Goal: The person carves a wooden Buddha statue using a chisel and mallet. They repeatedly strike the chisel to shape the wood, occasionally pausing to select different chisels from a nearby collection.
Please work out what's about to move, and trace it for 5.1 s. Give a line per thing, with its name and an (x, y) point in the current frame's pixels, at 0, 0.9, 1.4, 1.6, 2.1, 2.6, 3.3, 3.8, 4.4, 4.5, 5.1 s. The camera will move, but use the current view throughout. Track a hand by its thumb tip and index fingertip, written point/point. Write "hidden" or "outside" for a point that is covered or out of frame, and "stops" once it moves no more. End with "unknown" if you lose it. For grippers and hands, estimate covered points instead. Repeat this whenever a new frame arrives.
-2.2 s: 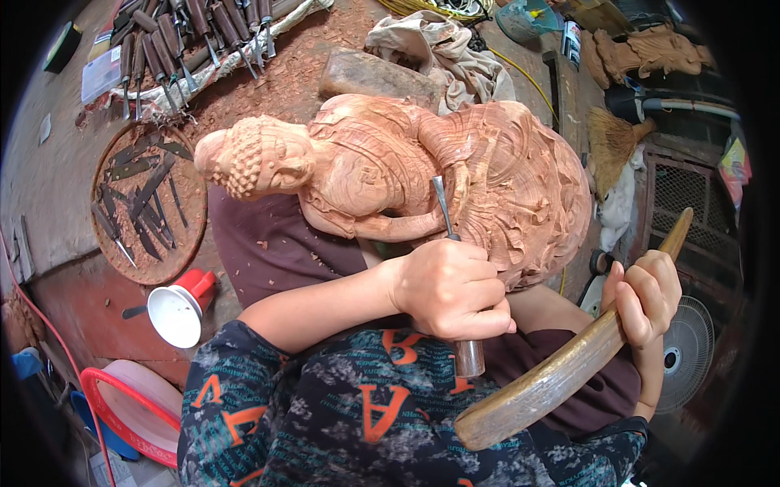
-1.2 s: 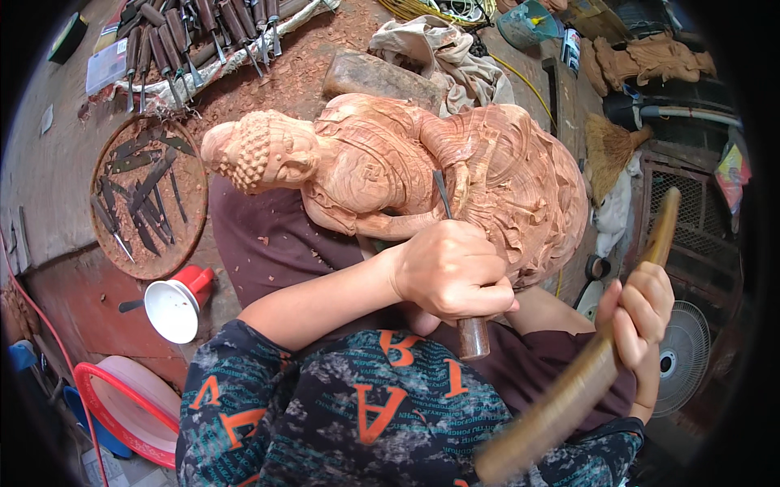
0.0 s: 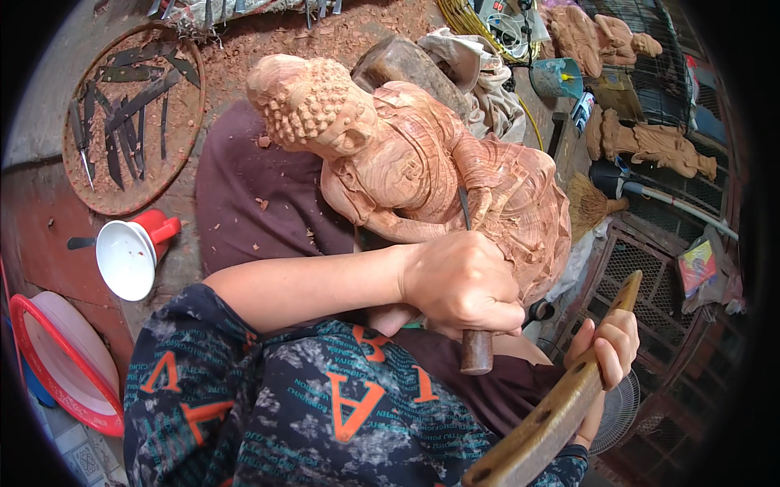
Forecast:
flat wooden mallet: (563, 404) (563, 393) (538, 358) (548, 372) (550, 377) (543, 378) (527, 364) (529, 356) (553, 382) (559, 386) (555, 372)
narrow wooden-handled chisel: (472, 282) (461, 281) (464, 275) (459, 272) (460, 299) (439, 292) (439, 280) (457, 271) (475, 284) (476, 284) (468, 277)
left hand: (493, 334)/(487, 314) (491, 333)/(485, 313) (487, 317)/(489, 301) (493, 314)/(490, 299) (512, 330)/(521, 331) (488, 329)/(485, 320) (479, 349)/(476, 311) (497, 343)/(492, 304) (504, 320)/(500, 317) (497, 327)/(499, 314) (500, 322)/(498, 305)
right hand: (590, 316)/(602, 341) (593, 305)/(604, 325) (583, 305)/(587, 321) (590, 313)/(596, 324) (552, 305)/(570, 316) (548, 308)/(566, 325) (565, 302)/(569, 322) (564, 303)/(573, 311) (562, 306)/(577, 321) (572, 310)/(587, 327) (574, 299)/(588, 309)

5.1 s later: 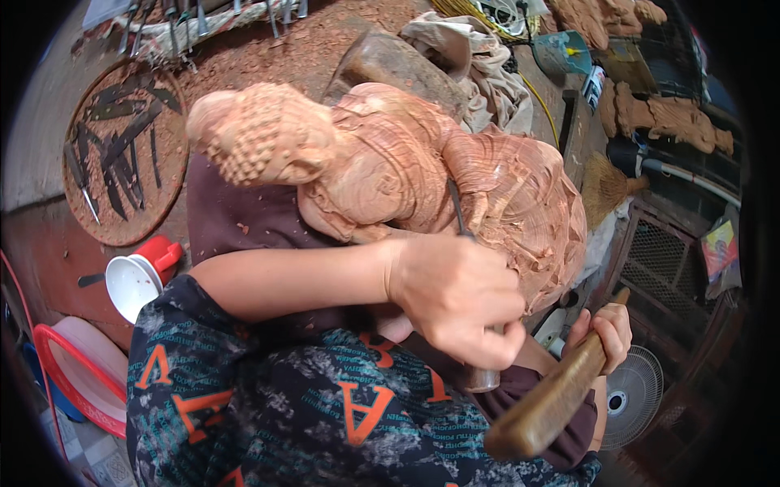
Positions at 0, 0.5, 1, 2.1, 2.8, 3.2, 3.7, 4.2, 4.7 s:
flat wooden mallet: (563, 387) (557, 397) (563, 397) (538, 366) (507, 324) (511, 325) (516, 317) stops
narrow wooden-handled chisel: (472, 286) (461, 297) (449, 292) (453, 282) outside stops
left hand: (499, 342)/(496, 324) (499, 335)/(509, 340) (490, 338)/(494, 330) (502, 332)/(514, 333) outside outside outside outside outside
right hand: (588, 306)/(601, 320) (577, 312)/(592, 331) (579, 314)/(589, 334) (555, 306)/(571, 309) (517, 321)/(530, 298) (517, 322)/(529, 301) (523, 317)/(535, 297) stops

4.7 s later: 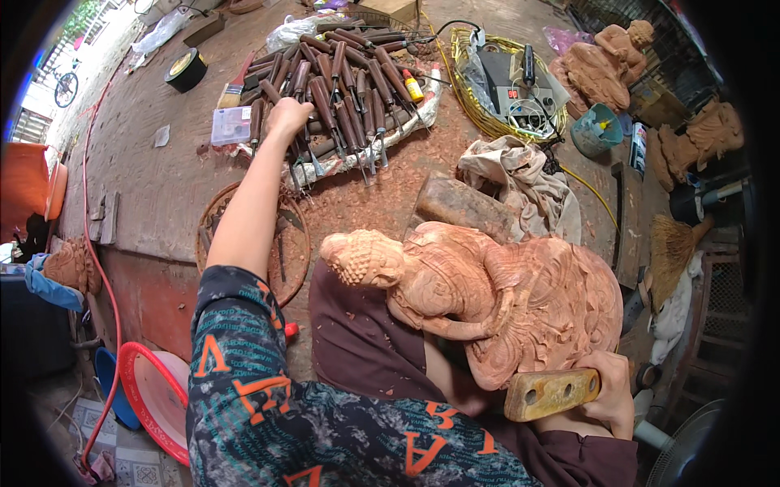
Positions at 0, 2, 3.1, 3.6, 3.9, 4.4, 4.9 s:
flat wooden mallet: (561, 391) (582, 436) (578, 421) (592, 444) (586, 440) (576, 421) (587, 436)
wider wooden-handled gouge chisel: (299, 140) (491, 361) (496, 357) (496, 363) (498, 356) (503, 348) (501, 358)
left hand: (309, 109)/(297, 110) (509, 422)/(503, 392) (521, 416)/(500, 384) (534, 410)/(508, 390) (535, 403)/(514, 380) (541, 397)/(515, 378) (540, 402)/(514, 388)
right hand: (572, 389)/(579, 370) (592, 380)/(602, 389) (613, 371)/(612, 382) (613, 374)/(618, 390) (608, 370)/(614, 382) stops

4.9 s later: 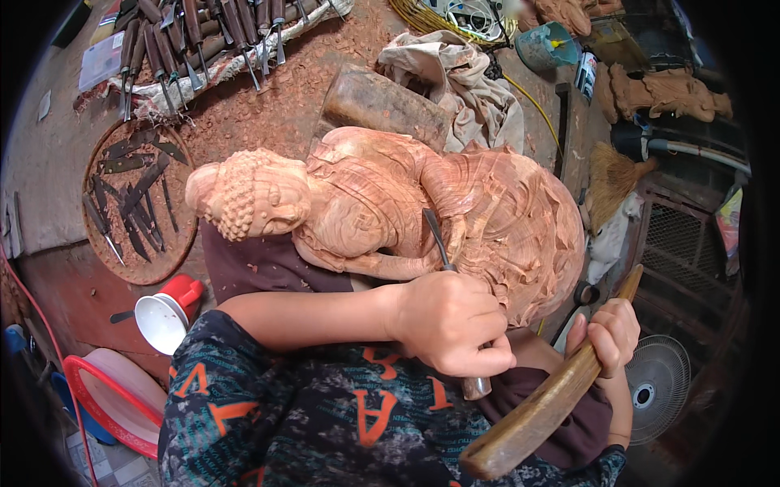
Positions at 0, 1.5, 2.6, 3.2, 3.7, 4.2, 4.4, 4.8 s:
flat wooden mallet: (561, 387) (580, 407) (572, 391) (571, 395) (543, 365) (591, 374) (594, 374) (594, 384)
wider wooden-handled gouge chisel: (456, 304) (462, 294) (454, 307) (469, 291) (459, 283) (444, 287) (465, 301) (459, 293)
left hand: (508, 355)/(479, 344) (514, 351)/(484, 332) (504, 367)/(482, 347) (529, 344)/(502, 326) (516, 338)/(503, 313) (511, 337)/(501, 320) (517, 349)/(514, 334) (508, 361)/(503, 331)
right hand: (580, 311)/(591, 326) (585, 325)/(600, 348) (582, 307)/(597, 317) (586, 318)/(600, 326) (574, 306)/(584, 312) (573, 300)/(594, 297) (573, 303)/(596, 300) (582, 307)/(608, 311)

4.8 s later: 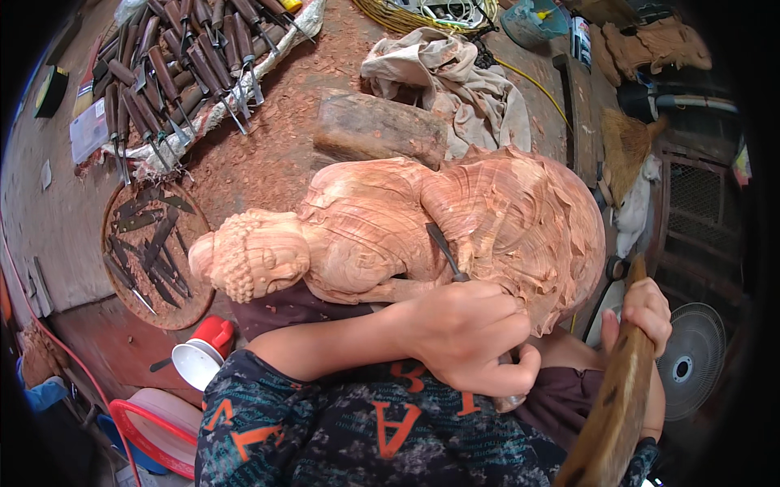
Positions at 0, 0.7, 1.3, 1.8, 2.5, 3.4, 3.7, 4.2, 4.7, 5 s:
flat wooden mallet: (619, 390) (579, 369) (606, 384) (625, 385) (580, 366) (615, 357) (617, 379) (574, 364) (595, 146) (598, 164)
wider wooden-handled gouge chisel: (473, 314) (480, 302) (480, 309) (484, 306) (477, 303) (474, 321) (474, 314) (475, 308) (227, 298) (210, 243)
left hand: (528, 377)/(519, 350) (522, 371)/(501, 346) (527, 351)/(535, 357) (548, 359)/(542, 337) (528, 355)/(518, 342) (517, 342)/(525, 341) (536, 357)/(523, 327) (539, 360)/(523, 326) (260, 274)/(221, 245) (236, 236)/(209, 201)
right hand: (606, 307)/(632, 312) (613, 304)/(622, 320) (597, 302)/(619, 302) (608, 314)/(631, 323) (601, 301)/(610, 309) (587, 300)/(609, 291) (593, 310)/(620, 304) (591, 299)/(609, 298) (577, 190)/(581, 164) (579, 206)/(586, 184)

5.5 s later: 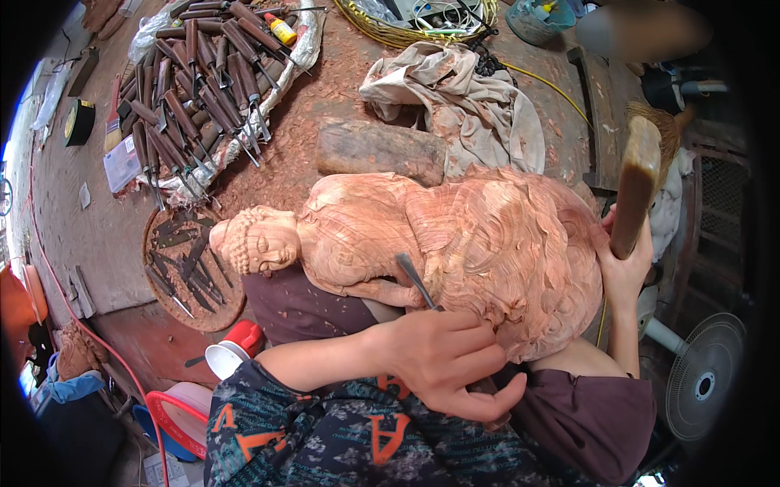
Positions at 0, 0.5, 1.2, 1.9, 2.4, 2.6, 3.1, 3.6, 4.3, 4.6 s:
wooden Buddha statue: (417, 250) (420, 248) (410, 243) (410, 243) (410, 243) (410, 243) (410, 243) (410, 243) (410, 243) (441, 245)
flat wooden mallet: (634, 189) (642, 236) (579, 400) (597, 395) (593, 393) (606, 390) (602, 395) (567, 376) (627, 329) (595, 235)
wider wooden-handled gouge chisel: (451, 338) (444, 317) (444, 323) (443, 316) (446, 314) (446, 313) (442, 313) (448, 306) (440, 348) (405, 149)
left hand: (498, 366)/(523, 376) (498, 363)/(508, 346) (496, 391)/(483, 349) (496, 387)/(481, 341) (504, 384)/(483, 340) (505, 380)/(476, 341) (505, 381)/(474, 341) (508, 370)/(468, 335) (495, 415)/(471, 387) (444, 162)/(417, 144)
right hand: (595, 223)/(615, 206) (596, 247)/(621, 230) (600, 307)/(624, 331) (586, 333)/(615, 350) (590, 315)/(618, 331) (603, 315)/(627, 338) (608, 306)/(634, 324) (604, 291)/(619, 308) (591, 252)/(607, 249) (586, 261)/(605, 234)

